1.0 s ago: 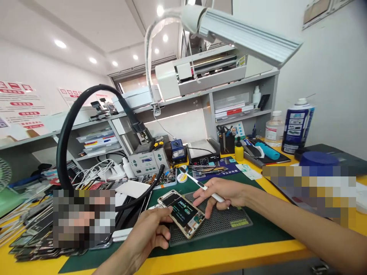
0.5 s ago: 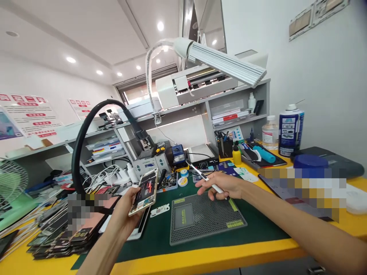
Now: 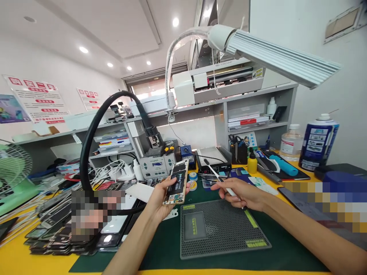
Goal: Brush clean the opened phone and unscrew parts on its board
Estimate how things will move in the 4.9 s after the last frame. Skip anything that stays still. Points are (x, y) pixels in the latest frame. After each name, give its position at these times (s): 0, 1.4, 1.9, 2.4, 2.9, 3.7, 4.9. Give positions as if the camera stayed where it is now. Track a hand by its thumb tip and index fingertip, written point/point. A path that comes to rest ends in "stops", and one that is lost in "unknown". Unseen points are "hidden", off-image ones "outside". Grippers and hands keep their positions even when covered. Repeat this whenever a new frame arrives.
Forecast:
opened smartphone with black battery: (177, 183) (179, 197) stops
white and black toothbrush: (222, 182) (217, 225) (220, 224) (203, 222) (199, 222) (201, 216) (199, 217)
left hand: (173, 173)/(178, 172) (169, 183)/(193, 195) (168, 184)/(192, 197) (171, 185)/(193, 198) (167, 185)/(192, 196) stops
right hand: (216, 184)/(212, 188) (220, 228)/(214, 219) (223, 226)/(218, 220) (207, 220)/(205, 220) (202, 221)/(209, 230) (202, 216)/(209, 225) (201, 216)/(202, 221)

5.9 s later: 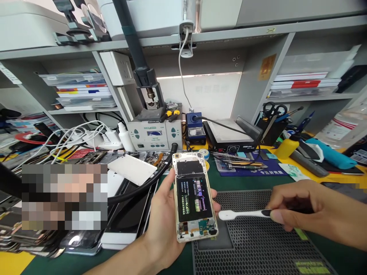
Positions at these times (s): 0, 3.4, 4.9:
opened smartphone with black battery: (194, 196) (180, 192) (181, 195)
white and black toothbrush: (264, 214) (251, 209) hidden
left hand: (177, 170)/(214, 188) (175, 167)/(200, 180) (191, 176)/(205, 190)
right hand: (266, 218)/(277, 228) (258, 220)/(269, 226) unknown

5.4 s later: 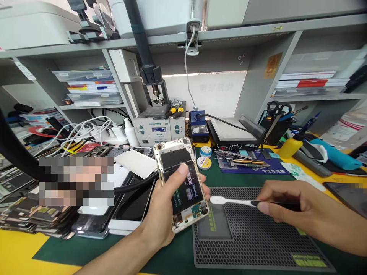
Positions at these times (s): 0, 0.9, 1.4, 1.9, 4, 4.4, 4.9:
opened smartphone with black battery: (183, 184) (175, 174) (178, 179) (177, 181) (189, 183) (188, 186) (191, 187)
white and black toothbrush: (254, 203) (259, 198) (252, 207) (247, 207) (268, 177) (223, 193) (220, 192)
left hand: (185, 163)/(202, 176) (164, 152)/(189, 161) (165, 152)/(191, 162) (182, 157)/(195, 172) (188, 165)/(212, 180) (193, 169)/(210, 180) (197, 172)/(213, 192)
right hand: (258, 209)/(264, 214) (265, 204)/(270, 213) (261, 214)/(254, 207) (256, 213)/(251, 209) (251, 200)/(249, 208) (209, 218)/(220, 220) (215, 226)/(223, 224)

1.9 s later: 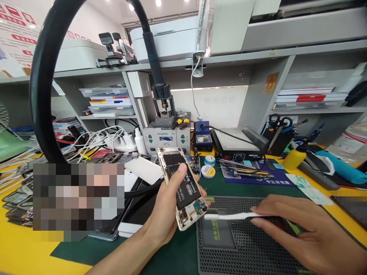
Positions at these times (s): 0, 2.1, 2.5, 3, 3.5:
opened smartphone with black battery: (183, 187) (193, 190) (192, 193) (195, 194) (192, 189)
white and black toothbrush: (249, 216) (268, 187) (225, 200) stops
left hand: (188, 165)/(199, 180) (193, 173)/(214, 187) (197, 177)/(213, 188) (201, 179)/(215, 199) (192, 172)/(211, 187)
right hand: (258, 223)/(253, 218) (252, 208)/(251, 217) (212, 224)/(223, 227) (218, 233)/(226, 230) (223, 222)/(221, 230)

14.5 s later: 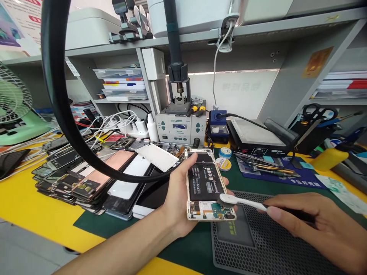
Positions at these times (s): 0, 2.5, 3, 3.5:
white and black toothbrush: hidden hidden (263, 219) (280, 209)
left hand: (196, 155)/(224, 166) (204, 158)/(225, 165) (212, 164)/(233, 188) (207, 159)/(224, 161)

